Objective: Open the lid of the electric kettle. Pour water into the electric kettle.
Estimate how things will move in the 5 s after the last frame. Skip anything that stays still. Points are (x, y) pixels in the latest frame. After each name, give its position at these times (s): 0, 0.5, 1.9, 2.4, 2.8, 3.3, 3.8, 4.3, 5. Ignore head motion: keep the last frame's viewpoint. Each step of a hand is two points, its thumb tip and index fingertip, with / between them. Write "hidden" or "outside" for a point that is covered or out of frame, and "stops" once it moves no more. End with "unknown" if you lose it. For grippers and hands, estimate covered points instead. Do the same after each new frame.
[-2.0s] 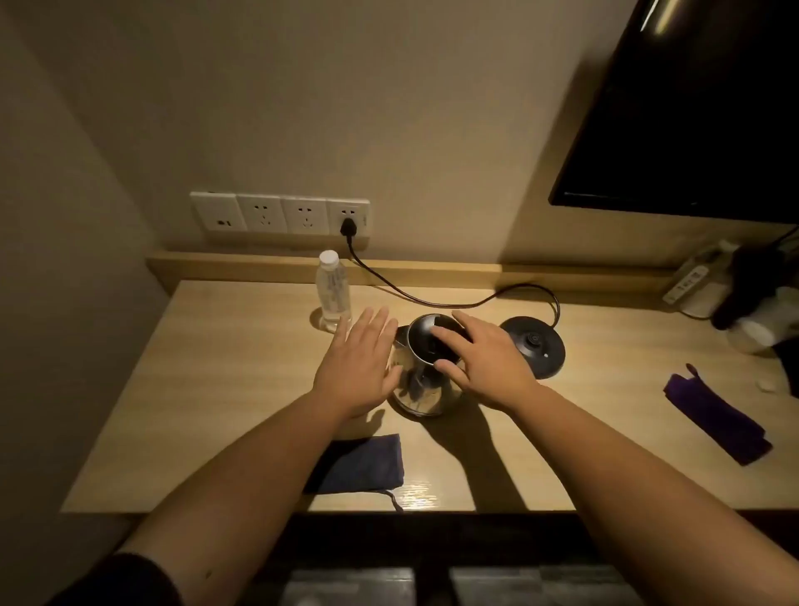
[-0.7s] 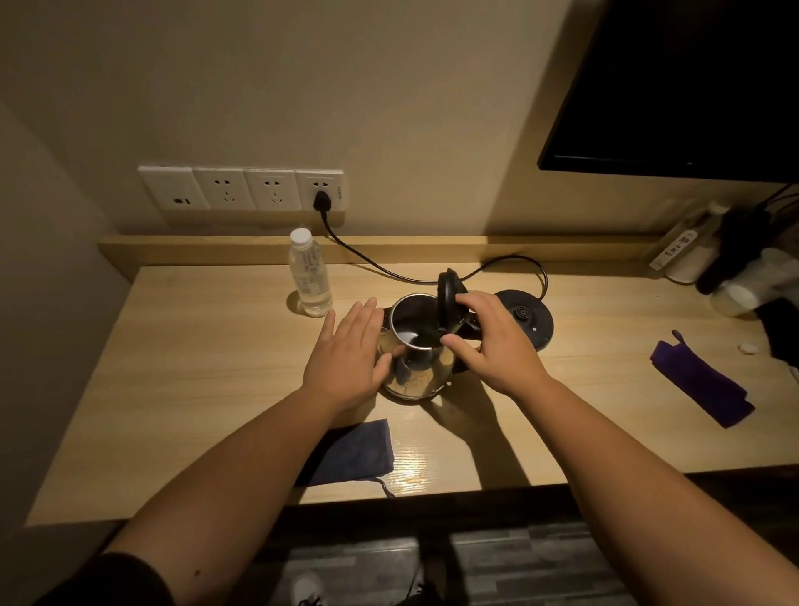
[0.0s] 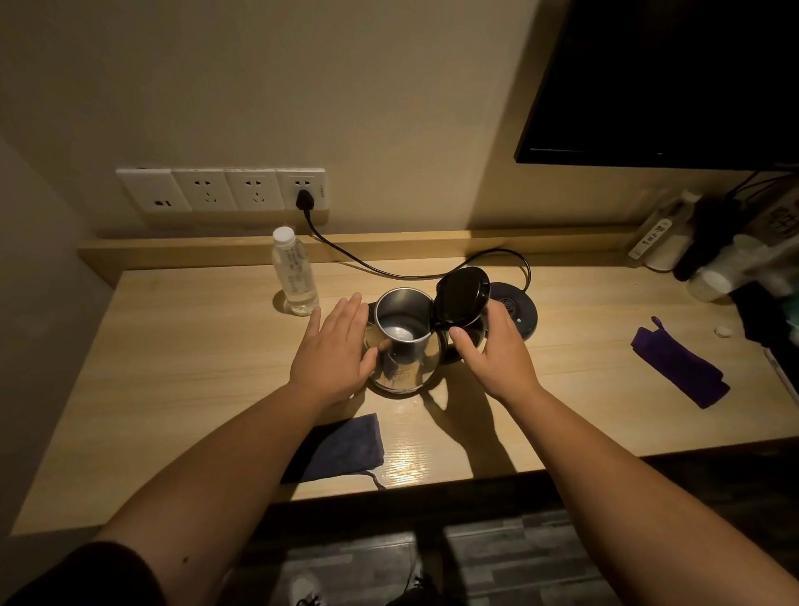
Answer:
clear plastic water bottle: (295, 272) (295, 272) (295, 272) (295, 272) (294, 271) (278, 266) (261, 265) (290, 280) (309, 288)
white bottle cap: (283, 234) (283, 234) (283, 234) (283, 234) (280, 234) (259, 202) (238, 194) (254, 206) (286, 214)
left hand: (376, 341)/(364, 296) (376, 343)/(364, 297) (258, 317)/(231, 276) (279, 279)/(256, 242) (308, 279)/(285, 240) (293, 263)/(279, 230) (283, 271)/(269, 229) (299, 285)/(295, 230) (320, 298)/(319, 239)
right hand: (453, 328)/(464, 308) (458, 333)/(477, 304) (284, 294)/(300, 264) (283, 248)/(304, 225) (275, 244)/(282, 232) (256, 220)/(258, 205) (251, 210)/(232, 190) (262, 225)/(249, 205) (303, 237)/(273, 206)

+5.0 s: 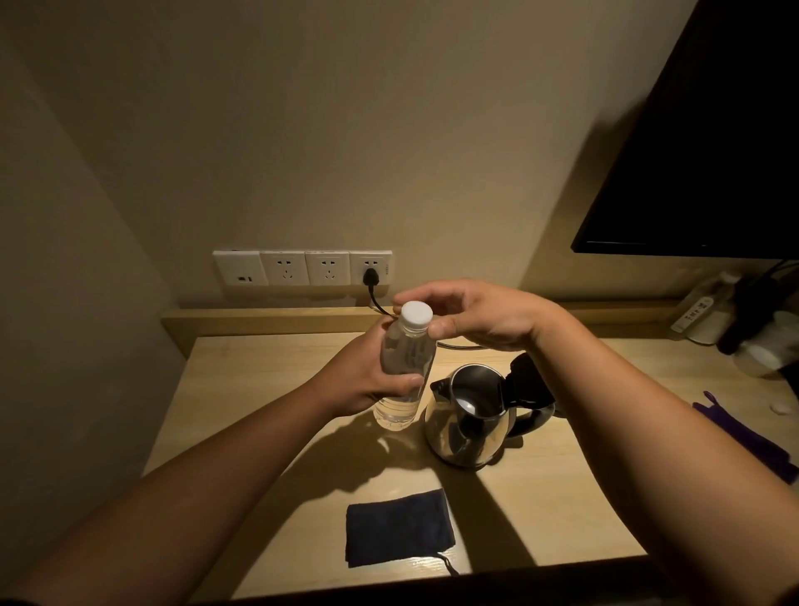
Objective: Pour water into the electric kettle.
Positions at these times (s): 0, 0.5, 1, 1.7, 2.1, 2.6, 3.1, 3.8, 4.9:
clear plastic water bottle: (406, 369) (410, 364) (402, 358) (402, 369) (411, 384) stops
white bottle cap: (416, 314) (422, 310) (414, 296) (568, 339) (574, 494) (575, 502) (574, 494) (569, 486) (570, 480)
left hand: (428, 383)/(417, 325) (430, 376)/(418, 320) (423, 369)/(411, 312) (420, 391)/(408, 334) (429, 406)/(420, 355) (436, 404)/(426, 356) (433, 406)/(428, 362) (429, 409)/(427, 368) (424, 406)/(426, 364)
right hand: (425, 332)/(397, 304) (426, 325)/(406, 297) (417, 309)/(389, 283) (559, 348)/(551, 311) (564, 493)/(556, 469) (567, 500)/(562, 479) (567, 489)/(565, 473) (563, 483)/(561, 467) (564, 474)/(561, 458)

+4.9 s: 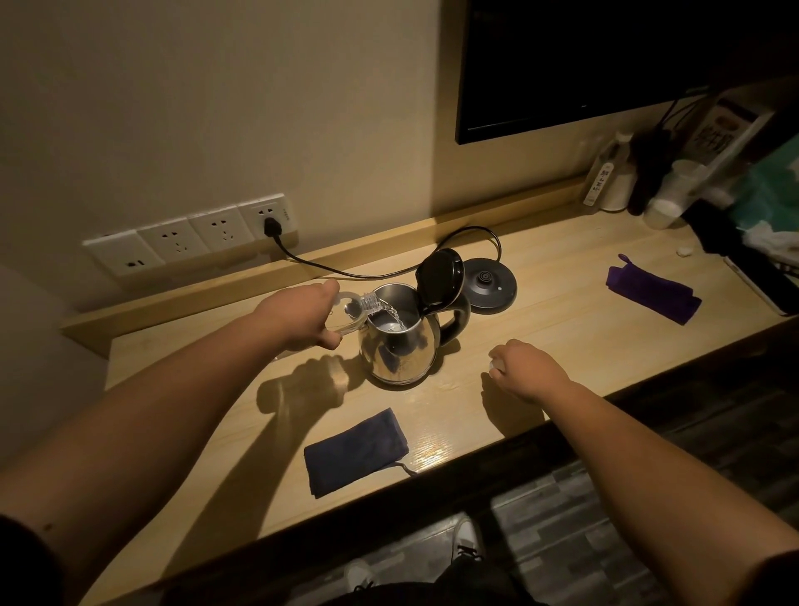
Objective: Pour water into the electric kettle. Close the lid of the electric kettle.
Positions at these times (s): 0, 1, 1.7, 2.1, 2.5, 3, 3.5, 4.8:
clear plastic water bottle: (322, 319) (321, 317) (321, 312) (320, 309) (319, 306) (318, 304) (321, 301) (264, 326)
white bottle cap: (497, 365) (498, 366) (496, 365) (496, 365) (497, 364) (497, 360) (493, 354) (256, 265)
left hand: (340, 337)/(333, 297) (341, 334)/(334, 293) (339, 330)/(333, 288) (336, 326)/(330, 285) (335, 326)/(331, 282) (332, 324)/(328, 280) (335, 322)/(328, 281) (287, 330)/(264, 283)
right hand: (492, 362)/(490, 349) (493, 364)/(491, 350) (489, 362)/(488, 350) (491, 362)/(489, 348) (490, 362)/(489, 347) (491, 358)/(491, 344) (487, 354)/(485, 338) (262, 274)/(245, 248)

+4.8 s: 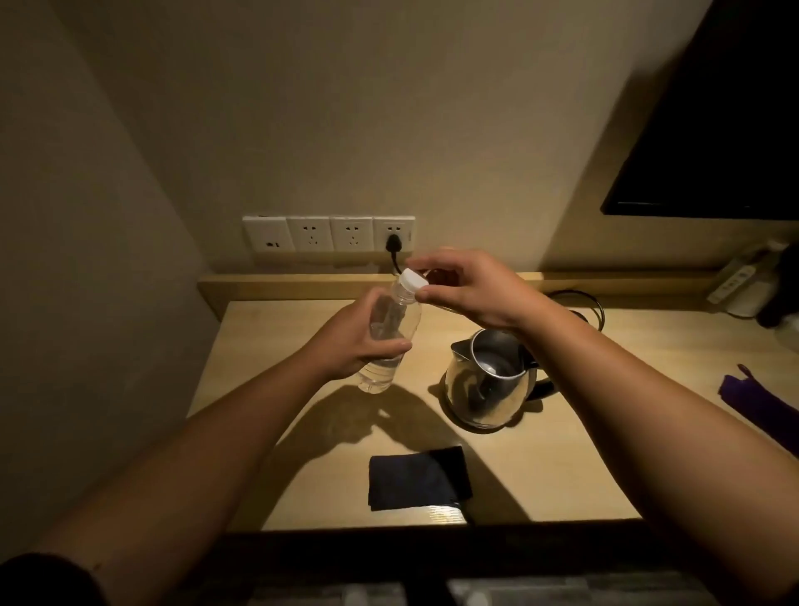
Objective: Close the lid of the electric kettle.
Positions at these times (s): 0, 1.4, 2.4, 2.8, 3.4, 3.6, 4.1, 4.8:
clear plastic water bottle: (390, 335) (394, 304) (391, 262) (401, 282) (401, 277) (400, 288) (398, 294) (392, 300)
white bottle cap: (412, 281) (405, 217) (396, 185) (410, 203) (408, 208) (406, 217) (404, 225) (400, 241)
left hand: (410, 345)/(399, 296) (412, 298)/(425, 257) (410, 268)/(402, 221) (424, 283)/(420, 239) (427, 281)/(411, 236) (426, 289)/(411, 250) (422, 293)/(405, 256) (414, 307)/(403, 264)
right hand: (417, 291)/(405, 263) (424, 238)/(396, 212) (402, 215)/(413, 208) (412, 212)/(390, 204) (397, 226)/(396, 211) (401, 231)/(387, 217) (399, 240)/(390, 225) (398, 258)/(392, 237)

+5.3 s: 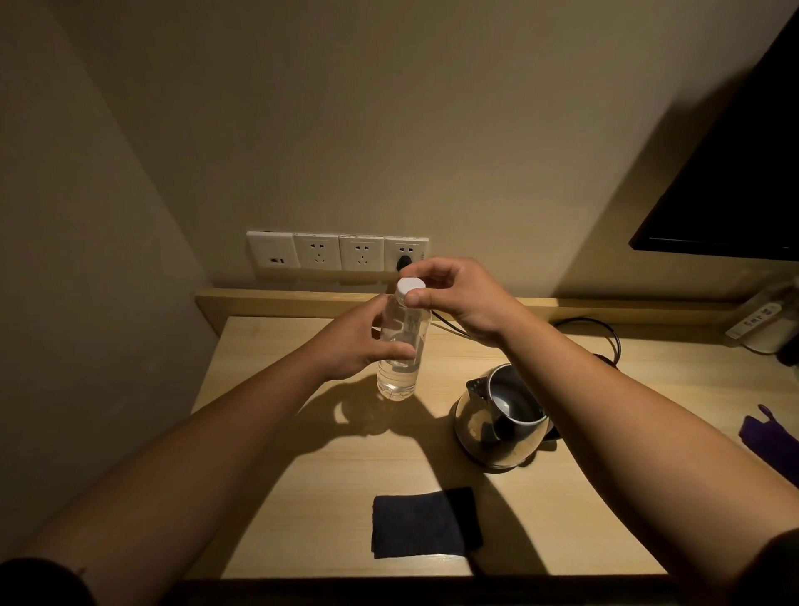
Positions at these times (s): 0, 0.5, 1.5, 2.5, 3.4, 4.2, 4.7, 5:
clear plastic water bottle: (403, 341) (381, 333) (366, 315) (371, 310) stops
white bottle cap: (411, 287) (387, 284) (366, 283) (370, 276) stops
left hand: (417, 351)/(414, 304) (390, 341)/(387, 298) (370, 317)/(360, 288) (358, 322)/(345, 298) (404, 421)/(383, 368) (503, 432)/(472, 365) (505, 425)/(482, 370) (503, 424)/(481, 369)
right hand: (407, 301)/(400, 279) (381, 292)/(382, 266) (375, 333)/(389, 314) (376, 333)/(393, 315) (445, 447)/(448, 406) (593, 420)/(601, 393) (574, 401)/(573, 378) (562, 402)/(560, 372)

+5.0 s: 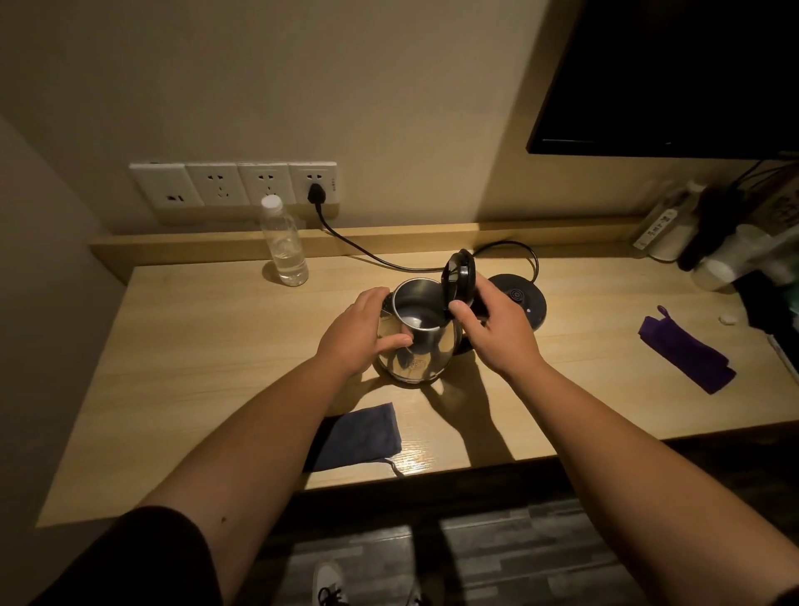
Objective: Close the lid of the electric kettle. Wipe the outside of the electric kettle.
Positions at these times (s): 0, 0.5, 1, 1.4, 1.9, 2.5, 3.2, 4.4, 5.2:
dark blue cloth: (355, 437) (355, 437) (355, 437) (355, 437) (355, 437) (355, 437) (348, 436) (357, 470) (349, 358)
left hand: (410, 335)/(389, 286) (410, 334)/(388, 286) (409, 334)/(387, 286) (408, 334)/(388, 285) (403, 330)/(386, 277) (377, 335)/(359, 285) (374, 462)/(365, 409) (352, 511)/(359, 456) (347, 370)/(340, 336)
right hand: (453, 301)/(455, 276) (429, 312)/(437, 270) (423, 300)/(412, 292) (424, 301)/(412, 290) (431, 299)/(423, 273) (431, 307)/(440, 283) (425, 309)/(433, 285) (400, 479)/(386, 461) (402, 310)/(403, 280)

